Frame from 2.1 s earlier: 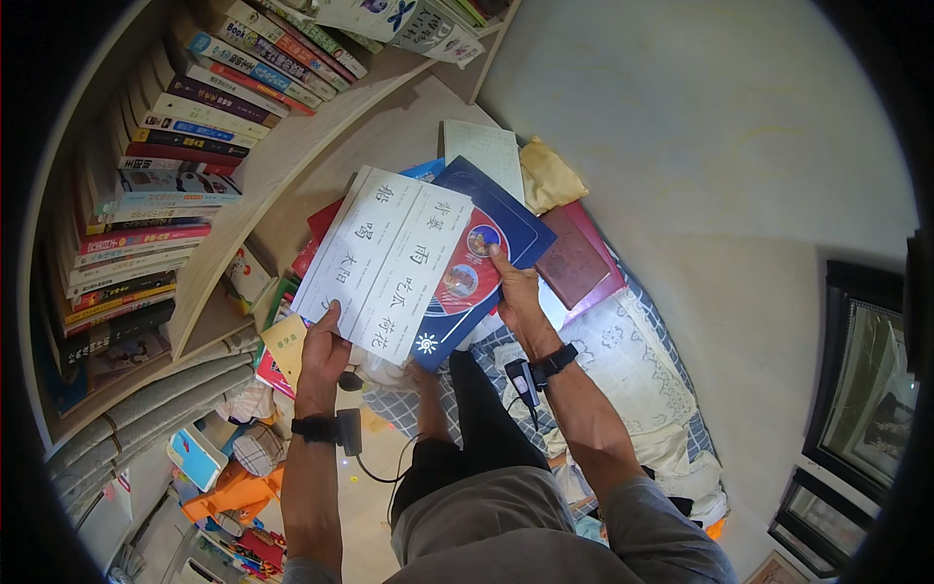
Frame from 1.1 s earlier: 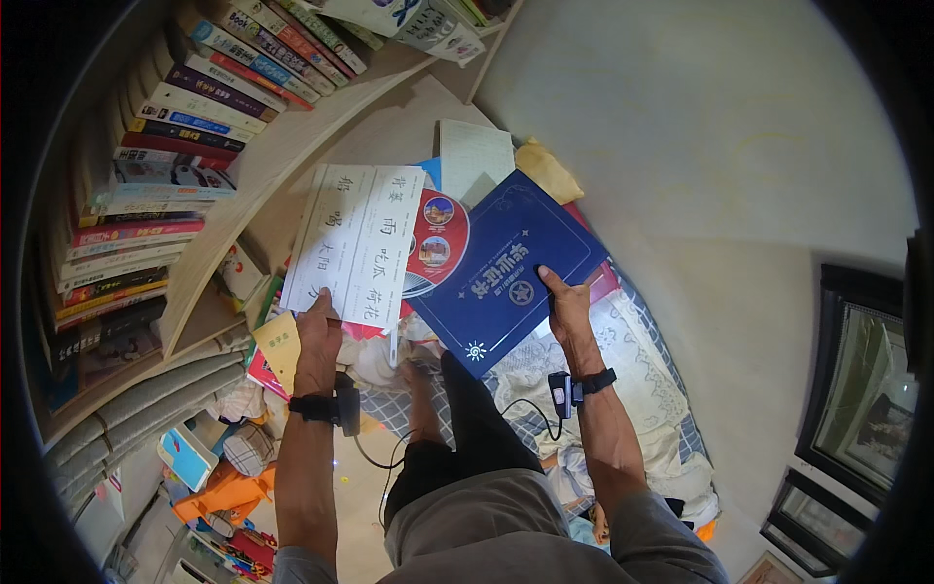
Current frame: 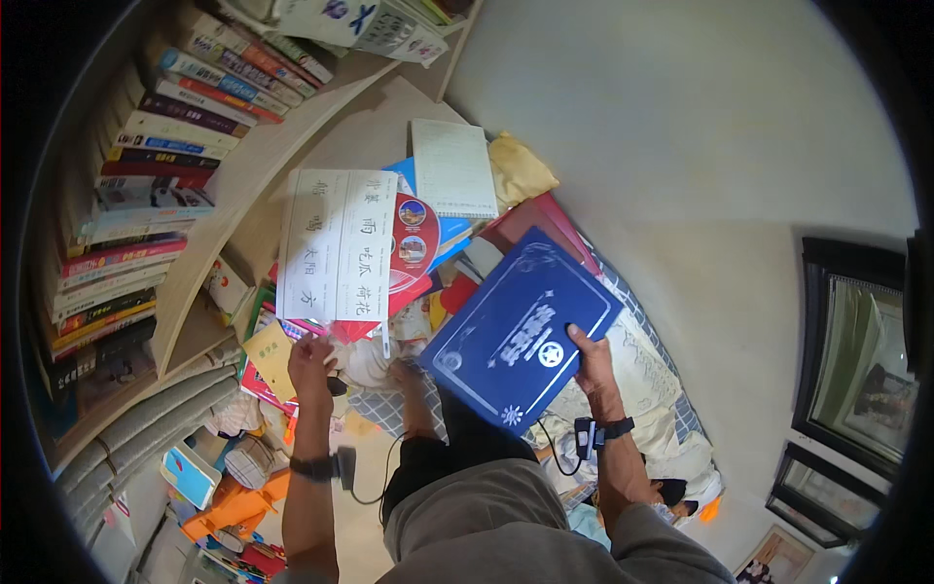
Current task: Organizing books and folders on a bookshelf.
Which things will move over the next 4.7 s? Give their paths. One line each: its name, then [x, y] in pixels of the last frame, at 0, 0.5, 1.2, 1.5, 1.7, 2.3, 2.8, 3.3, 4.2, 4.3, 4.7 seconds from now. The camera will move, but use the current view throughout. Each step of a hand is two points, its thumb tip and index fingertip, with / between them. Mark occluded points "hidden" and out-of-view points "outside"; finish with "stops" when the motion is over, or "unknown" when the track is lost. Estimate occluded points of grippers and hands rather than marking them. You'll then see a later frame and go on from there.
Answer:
blue certificate folder with silver lettering: [522, 330] [437, 389] [430, 410] [416, 409] [405, 390] [362, 276] [367, 271] [277, 308] stops
small brown booklet: [525, 223] [525, 223] [535, 237] [540, 248] [525, 221] [409, 235] [411, 237] [416, 235] hidden hidden hidden
maroon photo album with white flap: [547, 226] [547, 226] [547, 226] [547, 226] [547, 226] [530, 255] [532, 259] [559, 304] [365, 517] [367, 523] [331, 538]
left hand: [321, 334]/[316, 329] [387, 414]/[388, 398] [386, 442]/[387, 427] [381, 443]/[381, 427] [366, 426]/[366, 409] [322, 299]/[318, 291] [317, 319]/[291, 303] [397, 355]/[393, 332] [313, 449]/[309, 406] [312, 449]/[307, 407] [262, 453]/[273, 417]
right hand: [567, 323]/[567, 310] [484, 326]/[476, 328] [542, 264]/[543, 278] [568, 273]/[563, 272] [554, 270]/[549, 268] [517, 307]/[532, 309] [534, 298]/[533, 307] [595, 360]/[590, 342] [440, 412]/[458, 360] [440, 421]/[457, 375] [536, 431]/[537, 409]

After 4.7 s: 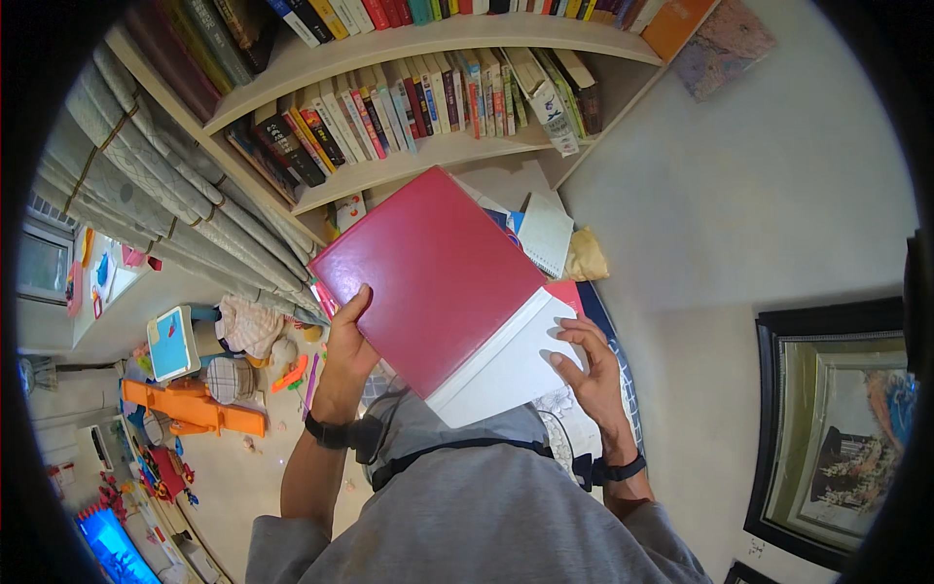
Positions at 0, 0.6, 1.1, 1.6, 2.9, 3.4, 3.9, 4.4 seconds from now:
maroon photo album with white flap: [433, 285] [484, 321] [447, 318] [411, 338] [430, 331] [404, 321] [407, 304] [430, 280]
left hand: [363, 281]/[385, 270] [371, 261]/[397, 260] [337, 249]/[399, 240] [340, 259]/[385, 246] [368, 266]/[409, 262] [314, 278]/[351, 261] [365, 309]/[378, 279] [340, 285]/[380, 265]
right hand: [549, 357]/[556, 342] [538, 353]/[543, 283] [531, 351]/[538, 304] [572, 332]/[576, 296] [623, 242]/[623, 243] [519, 354]/[522, 308] [584, 325]/[549, 312] [508, 309]/[509, 279]

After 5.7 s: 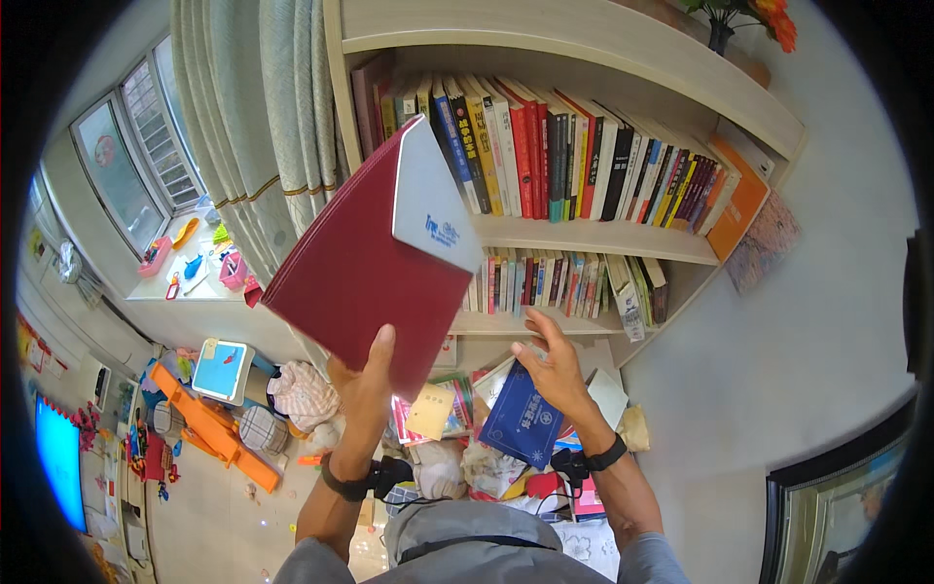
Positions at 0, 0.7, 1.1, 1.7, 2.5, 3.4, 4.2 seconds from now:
maroon photo album with white flap: [379, 263] [419, 192] [429, 189] [435, 181] [339, 284] [328, 282] [320, 276]
left hand: [387, 325]/[373, 305] [439, 260]/[435, 254] [453, 266]/[447, 252] [449, 269]/[433, 231] [361, 358]/[348, 337] [326, 342]/[305, 331] [339, 342]/[311, 320]
right hand: [515, 345]/[529, 307] [502, 256]/[503, 232] [459, 188]/[451, 182] [471, 173]/[446, 171] [444, 192]/[451, 180] [394, 128]/[395, 95] [413, 133]/[417, 96]

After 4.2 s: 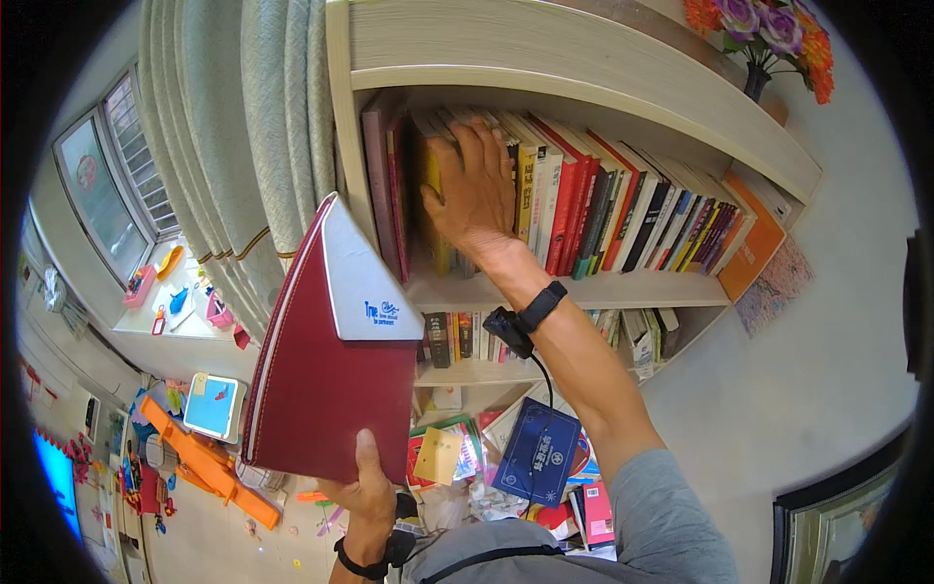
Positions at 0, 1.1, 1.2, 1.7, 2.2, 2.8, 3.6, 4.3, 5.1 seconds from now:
maroon photo album with white flap: [333, 358] [336, 357] [335, 358] [380, 350] [385, 311] [404, 206] [397, 183] [407, 191] [386, 204]
left hand: [363, 432]/[328, 407] [366, 432]/[337, 407] [366, 433]/[339, 408] [411, 437]/[401, 421] [412, 401]/[404, 385] [413, 264]/[395, 244] [406, 237]/[346, 209] [414, 270]/[361, 241] [401, 262]/[353, 240]
right hand: [430, 182]/[437, 138] [420, 183]/[445, 118] [420, 185]/[444, 115] [425, 177]/[441, 113] [425, 175]/[439, 116] [433, 174]/[442, 116] [431, 185]/[439, 122] [433, 183]/[445, 121] [499, 381]/[512, 345]

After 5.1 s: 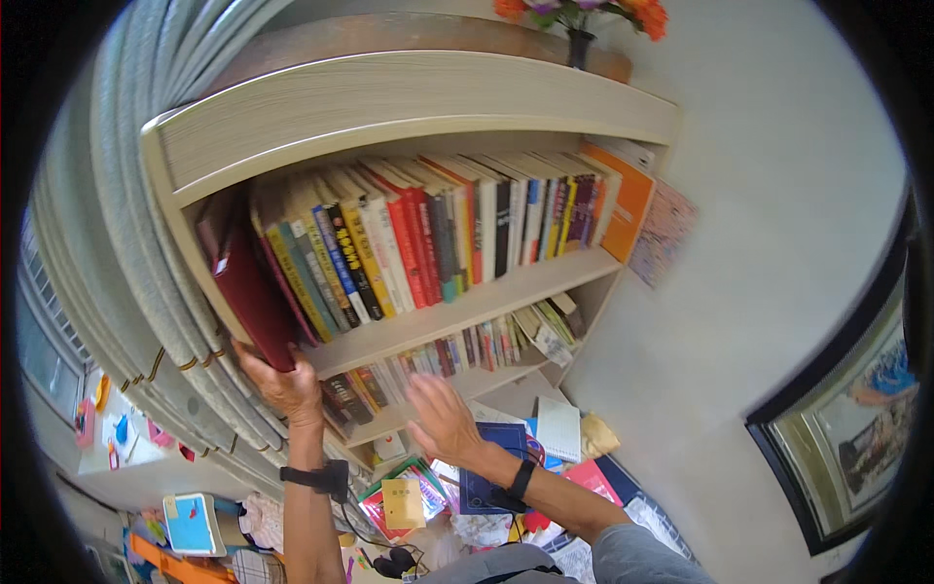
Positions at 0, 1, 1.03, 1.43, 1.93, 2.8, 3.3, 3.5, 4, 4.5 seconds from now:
maroon photo album with white flap: [254, 292] [273, 293] [274, 292] [280, 286] [263, 290] [219, 313] [176, 307] [223, 333] [222, 345] [231, 349]
left hand: [285, 341]/[235, 335] [312, 368]/[252, 352] [313, 369]/[253, 353] [322, 372]/[270, 360] [309, 382]/[281, 364] [254, 352]/[231, 337] [170, 344]/[193, 334] [180, 350]/[224, 340] [197, 353]/[225, 340] [204, 351]/[230, 343]
right hand: [413, 422]/[410, 385] [560, 514]/[563, 502] [561, 515]/[563, 504] [558, 527]/[561, 515] [561, 540]/[564, 532] [579, 550]/[580, 549] [527, 509]/[527, 511] [522, 503]/[525, 505] [592, 521]/[587, 525] [608, 521]/[599, 529]

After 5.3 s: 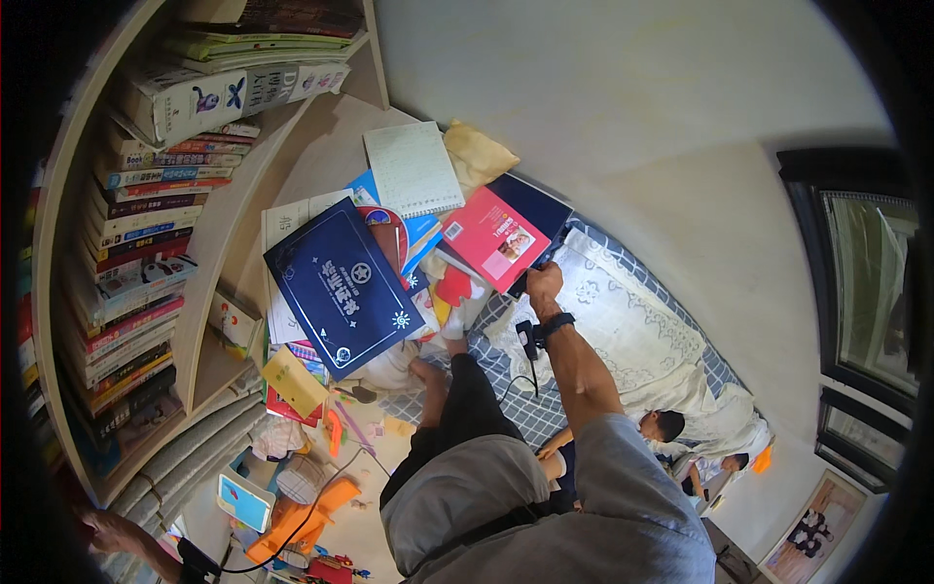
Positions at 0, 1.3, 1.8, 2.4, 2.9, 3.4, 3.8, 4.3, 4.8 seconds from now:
navy and red albums: [533, 216] [545, 220] [543, 220] [529, 210] [545, 232] [595, 273] [612, 301] [360, 352] outside
right hand: [532, 263]/[539, 264] [533, 247]/[541, 244] [531, 254]/[535, 253] [515, 235]/[513, 228] [546, 244]/[546, 235] [614, 278]/[616, 273] [647, 307]/[647, 293] [531, 322]/[523, 259] [406, 482]/[371, 479]

